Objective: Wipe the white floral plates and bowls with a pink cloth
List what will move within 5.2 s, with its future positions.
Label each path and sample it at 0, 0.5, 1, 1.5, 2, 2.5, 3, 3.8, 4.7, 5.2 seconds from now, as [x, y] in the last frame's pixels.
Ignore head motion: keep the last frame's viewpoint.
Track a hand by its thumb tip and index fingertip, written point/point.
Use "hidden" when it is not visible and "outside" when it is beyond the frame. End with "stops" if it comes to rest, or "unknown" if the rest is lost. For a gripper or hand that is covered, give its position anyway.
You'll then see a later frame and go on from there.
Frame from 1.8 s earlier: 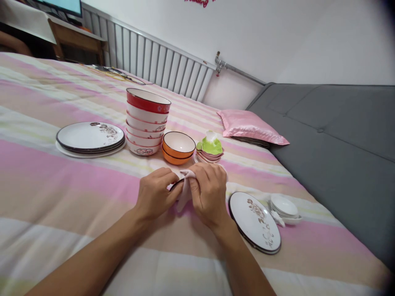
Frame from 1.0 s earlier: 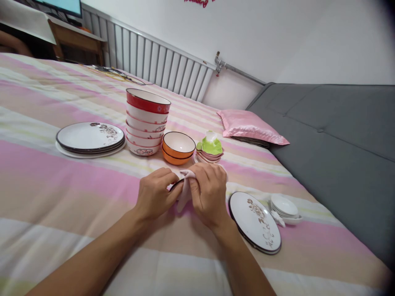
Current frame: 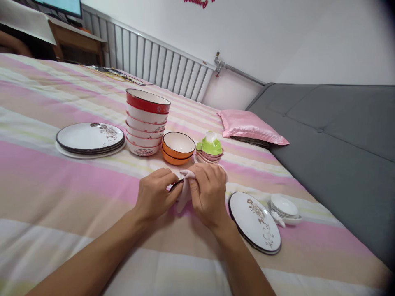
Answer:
white floral plate with dark rim: [177, 184] [177, 184] [177, 184] [177, 184] [178, 184] [186, 182] [195, 184] [183, 192] [199, 188] [198, 192]
pink cloth: [186, 187] [187, 187] [187, 188] [187, 188] [187, 187] [197, 186] [194, 190] [189, 196] [224, 198] [220, 207]
left hand: [181, 181]/[176, 189] [181, 181]/[176, 189] [182, 180]/[176, 189] [182, 180]/[176, 189] [181, 181]/[175, 189] [187, 183]/[177, 190] [187, 183]/[177, 190] [189, 187]/[179, 194] [190, 196]/[187, 189] [174, 203]/[185, 204]
right hand: [192, 177]/[187, 173] [192, 177]/[187, 173] [192, 177]/[187, 173] [192, 177]/[187, 172] [193, 176]/[188, 172] [208, 170]/[201, 172] unknown

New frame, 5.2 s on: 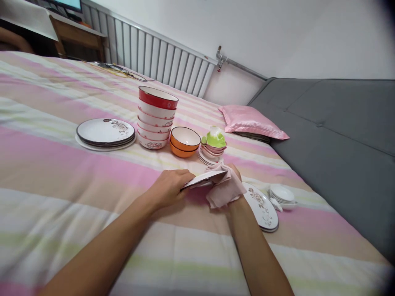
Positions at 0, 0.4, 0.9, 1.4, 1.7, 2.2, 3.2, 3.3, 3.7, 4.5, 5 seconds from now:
white floral plate with dark rim: [204, 179] [183, 212] [175, 217] stops
pink cloth: [225, 189] [214, 205] [228, 221] [178, 210] [179, 231] [184, 218] [184, 248] [182, 240] [180, 209] [172, 235] [181, 205]
left hand: [186, 185]/[195, 187] [164, 212]/[178, 205] [138, 244]/[151, 215] [148, 257]/[152, 222] [147, 258]/[153, 225] [146, 258]/[151, 225] [140, 261]/[148, 231] [139, 261]/[147, 230] [135, 259]/[143, 228] [131, 259]/[140, 227] [132, 257]/[140, 225]
right hand: [210, 171]/[213, 169] [219, 183]/[214, 186] [245, 208]/[231, 206] [181, 208]/[174, 205] [174, 250]/[165, 243] [162, 218]/[169, 198] [150, 271]/[146, 239] [164, 268]/[162, 237] [180, 208]/[176, 201] [157, 271]/[155, 237] [183, 207]/[179, 199]

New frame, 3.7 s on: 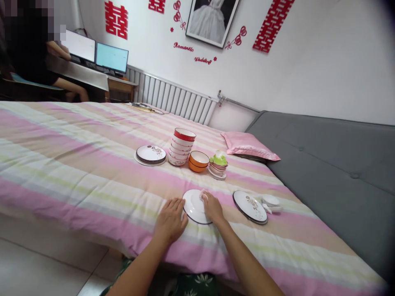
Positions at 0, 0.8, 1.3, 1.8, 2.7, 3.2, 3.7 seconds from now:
pink cloth: [203, 197] [202, 204] [203, 195] [195, 200] [205, 201] [189, 193] [197, 209]
right hand: [204, 195]/[200, 193] [197, 216]/[193, 206] [205, 195]/[201, 193] [183, 196]/[179, 194] [204, 203]/[201, 198] [185, 195]/[182, 193] [193, 221]/[188, 210]

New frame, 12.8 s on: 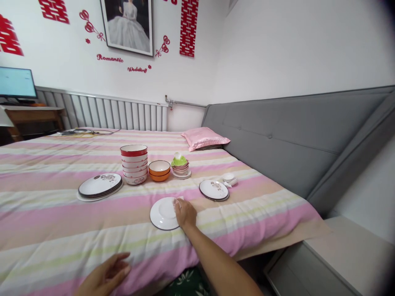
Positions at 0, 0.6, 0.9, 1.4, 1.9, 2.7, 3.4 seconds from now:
white floral plate with dark rim: [166, 213] [166, 213] [168, 210] [172, 204] [180, 175] [185, 182] [172, 191]
pink cloth: [178, 202] [179, 200] [180, 199] [184, 198] [187, 166] [190, 176] [174, 171]
left hand: [133, 259]/[133, 250] [156, 213]/[154, 217] [162, 207]/[158, 215] [173, 193]/[171, 195] [183, 173]/[181, 173] [187, 181]/[187, 185] [177, 182]/[177, 180]
right hand: [179, 202]/[175, 201] [180, 201]/[175, 199] [182, 199]/[177, 197] [187, 190]/[182, 198] [188, 159]/[183, 162] [192, 164]/[187, 168] [174, 170]/[172, 171]

